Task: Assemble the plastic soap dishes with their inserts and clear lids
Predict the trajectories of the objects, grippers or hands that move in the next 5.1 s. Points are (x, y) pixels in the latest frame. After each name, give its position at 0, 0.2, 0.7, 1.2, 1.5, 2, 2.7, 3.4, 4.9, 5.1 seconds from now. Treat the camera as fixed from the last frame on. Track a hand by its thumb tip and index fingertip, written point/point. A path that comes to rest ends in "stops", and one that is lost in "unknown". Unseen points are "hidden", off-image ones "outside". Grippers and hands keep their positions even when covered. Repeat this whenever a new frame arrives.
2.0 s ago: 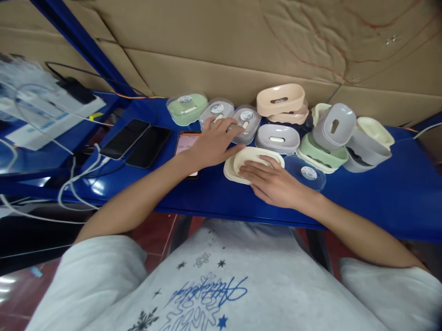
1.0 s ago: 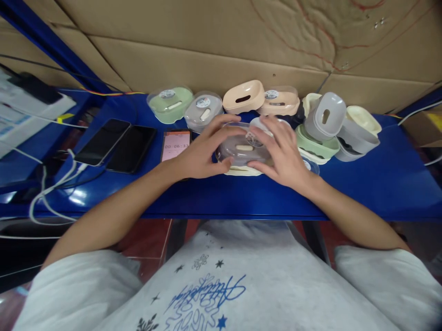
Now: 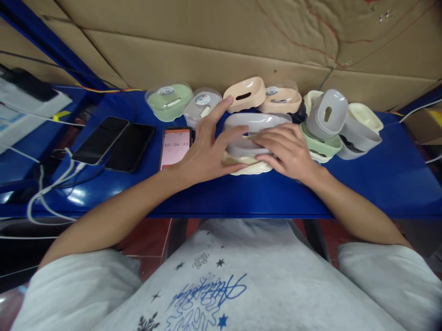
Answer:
gray slotted soap dish: (254, 134) (271, 108) (211, 122) stops
gray slotted soap dish: (202, 109) (202, 109) (202, 109) (205, 109) (205, 105) (245, 147) (249, 158) (251, 158) (252, 157) (255, 160)
cream oval insert: (249, 165) (252, 152) (243, 157) (277, 78) (280, 70) (296, 114) (296, 114) (296, 114) (286, 148) (286, 154)
cream oval insert: hidden (253, 163) (244, 164) (277, 87) (278, 81) (282, 102) (282, 102) (282, 102) (260, 119) (258, 125)
cream oval insert: (250, 170) (256, 169) (245, 168) (276, 95) (275, 91) (284, 86) stops
clear lid with sticker: (202, 103) (202, 103) (202, 103) (204, 103) (205, 99) (247, 141) (275, 129) (258, 122) hidden hidden
left hand: (245, 165)/(246, 134) (244, 178)/(251, 159) (239, 170)/(252, 143) (216, 122)/(204, 99) (213, 116)/(198, 95) (238, 161)/(248, 130) (238, 172)/(252, 135) (242, 173)/(257, 157) (247, 176)/(254, 165) (247, 174)/(254, 168)
right hand: (256, 157)/(250, 142) (271, 134)/(265, 115) (248, 175)/(238, 140) (278, 105)/(283, 75) (267, 111)/(282, 67) (257, 166)/(248, 133) (297, 126)/(288, 116) (291, 119)/(292, 92) (279, 131)/(275, 113) (271, 142)/(272, 108)

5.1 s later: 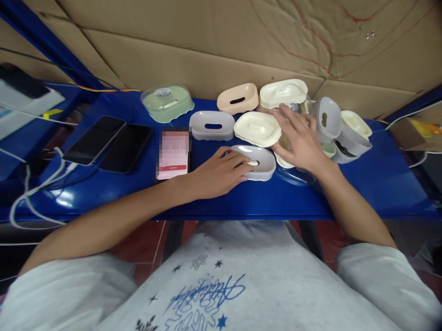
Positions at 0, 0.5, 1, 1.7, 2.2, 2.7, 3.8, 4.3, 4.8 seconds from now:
gray slotted soap dish: (253, 163) (254, 164) (247, 158) (265, 122) (258, 128) (227, 116) (218, 132) (222, 127) (215, 121)
green slotted soap dish: (168, 104) (168, 104) (168, 104) (168, 104) (168, 104) (171, 101) (206, 99) (225, 78) (236, 64)
cream oval insert: (284, 157) (284, 151) (280, 147) stops
cream oval insert: (258, 129) (245, 135) stops
cream oval insert: hidden hidden (243, 182) (248, 157) stops
cream oval insert: hidden hidden hidden hidden hidden hidden hidden (222, 90) (225, 107)
clear lid with sticker: (165, 96) (165, 96) (165, 96) (165, 96) (165, 96) (168, 96) (228, 81) (228, 81) hidden
left hand: (246, 177)/(252, 170) (243, 175)/(248, 174) (244, 169)/(247, 165) (231, 153)/(238, 146) (214, 134)/(217, 133) (177, 115)/(165, 89) (211, 116)/(205, 103) (227, 144)/(226, 120) (217, 129)/(208, 105)
right hand: (269, 146)/(270, 113) (283, 132)/(278, 106) (248, 184)/(242, 163) (274, 138)/(274, 117) (264, 149)/(254, 139) (239, 129)/(230, 121) (216, 118)/(208, 104) (228, 80)/(230, 83) (237, 78)/(237, 74)

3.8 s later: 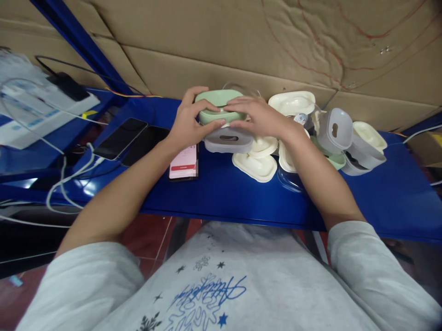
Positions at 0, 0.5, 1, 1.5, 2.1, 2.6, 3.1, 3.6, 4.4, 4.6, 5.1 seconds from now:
gray slotted soap dish: (229, 137) (233, 133) (227, 126) (218, 126) (218, 126) (218, 126) (218, 126) (218, 126) (218, 126) (224, 131) (240, 137)
green slotted soap dish: (221, 107) (239, 89) (250, 76) (247, 101) stops
cream oval insert: (288, 156) (288, 156) (288, 156) (288, 156) (284, 147) (295, 148) (345, 191) stops
cream oval insert: (254, 165) (254, 165) (254, 165) (258, 166) (256, 187) (254, 188) (257, 193) (258, 185) stops
cream oval insert: hidden (236, 99) (237, 115) stops
clear lid with sticker: (291, 179) (291, 179) (291, 179) (291, 179) (291, 179) (291, 179) (295, 176) (264, 181) (264, 175) (263, 176) (265, 170)
left hand: (223, 122)/(219, 110) (237, 149)/(237, 126) (228, 135)/(221, 112) (237, 164)/(245, 162) (244, 198)/(254, 183) (243, 205)/(240, 186) (238, 208)/(246, 193) (244, 197)/(257, 182) (240, 162)/(242, 149) (226, 137)/(224, 125) (240, 149)/(241, 139)
right hand: (228, 124)/(221, 111) (241, 91)/(244, 92) (250, 89)/(251, 84) (314, 67)/(297, 78) (278, 171)/(272, 165) (294, 177)/(287, 171) (301, 192)/(294, 167) (272, 202)/(258, 186) (279, 190)/(266, 176) (271, 196)/(259, 181) (265, 202)/(259, 190)

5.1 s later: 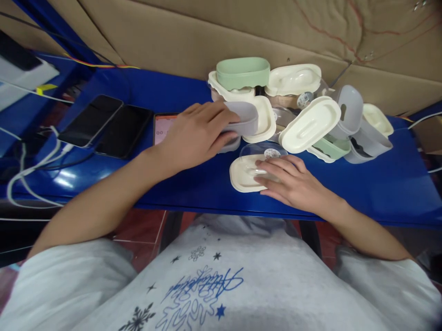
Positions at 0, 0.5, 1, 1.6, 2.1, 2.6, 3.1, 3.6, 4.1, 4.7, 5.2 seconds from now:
gray slotted soap dish: (235, 119) (256, 161) (259, 170) (257, 173) (257, 167) (258, 167) (256, 157) (255, 162) (258, 162) (256, 157) (255, 159)
cream oval insert: (253, 174) hidden hidden (257, 196) hidden hidden hidden hidden hidden hidden hidden
clear lid with sticker: (263, 159) (295, 161) (290, 145) (303, 161) stops
clear lid with sticker: hidden (285, 124) (285, 124) (285, 124) (285, 124) (285, 125) (282, 122) (255, 156) (259, 155) (258, 153) (255, 156)
left hand: (235, 134)/(236, 122) (254, 184)/(257, 181) (254, 186)/(260, 185) (255, 198)/(258, 172) (249, 186)/(257, 167) (248, 184)/(259, 168) (243, 171)/(257, 154) (244, 179)/(260, 139) (247, 178)/(263, 142) (251, 179)/(263, 142) (239, 186)/(259, 150)
right hand: (262, 193)/(257, 180) (281, 170)/(275, 164) (321, 134)/(311, 122) (261, 206)/(253, 184) (261, 190)/(251, 176) (280, 150)/(289, 115) (294, 138)/(295, 110) (270, 177)/(261, 154) (272, 180)/(267, 146) (269, 176)/(262, 149) (265, 179)/(257, 155)

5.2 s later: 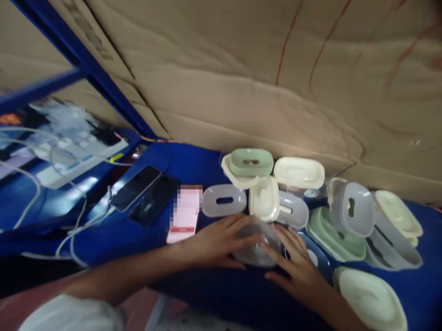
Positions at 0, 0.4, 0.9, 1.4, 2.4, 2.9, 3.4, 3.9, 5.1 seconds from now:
gray slotted soap dish: (224, 200) (224, 200) (224, 200) (224, 200) (232, 221) (223, 237) (246, 235) (250, 241) (243, 255)
gray slotted soap dish: (259, 246) (259, 248) (256, 244) (198, 157) (193, 160) stops
cream oval insert: (264, 199) (264, 199) (264, 199) (264, 199) (266, 201) (263, 240) (252, 264) hidden hidden
clear lid with sticker: (312, 257) (312, 257) (312, 257) (312, 257) (312, 257) (312, 257) (312, 257) (312, 257) (299, 267)
clear lid with sticker: (260, 242) (260, 243) (258, 239) (199, 152) (192, 155) stops
left hand: (240, 270)/(264, 237) (234, 274)/(262, 239) (244, 263)/(263, 235) (197, 170)/(195, 146) (230, 246)/(245, 238) (214, 277)/(224, 273) (230, 263)/(249, 257) (238, 273)/(244, 260) (232, 286)/(239, 271)
right hand: (268, 269)/(260, 245) (266, 273)/(260, 244) (269, 263)/(263, 239) (295, 239)/(290, 220) (270, 241)/(263, 223) (271, 270)/(260, 259) (263, 282)/(256, 265) (267, 278)/(258, 265) (316, 267)/(316, 242)

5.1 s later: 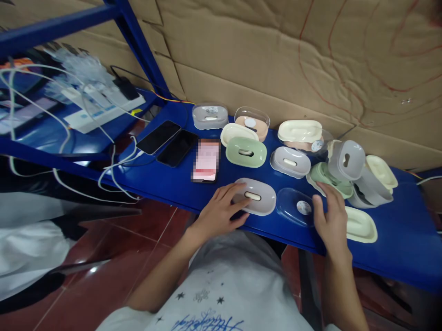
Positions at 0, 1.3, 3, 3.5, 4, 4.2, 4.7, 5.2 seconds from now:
gray slotted soap dish: (253, 197) (249, 203) hidden hidden (397, 189) stops
green slotted soap dish: (246, 153) (246, 153) (241, 168) (245, 180) (248, 189) (248, 190) (243, 195) (254, 198)
cream oval insert: (358, 225) (358, 225) (358, 225) (358, 225) (358, 225) (331, 221) (289, 199) (255, 213)
clear lid with sticker: (297, 206) (252, 199) hidden hidden (397, 184) stops
left hand: (245, 212)/(252, 202) (248, 217)/(248, 181) (235, 196)/(243, 181) (235, 198)/(243, 191) (237, 204)/(245, 200) (231, 197)/(238, 187) (233, 209)/(237, 203) (246, 216)/(250, 208)
right hand: (313, 199)/(314, 184) (254, 220)/(245, 204) unknown

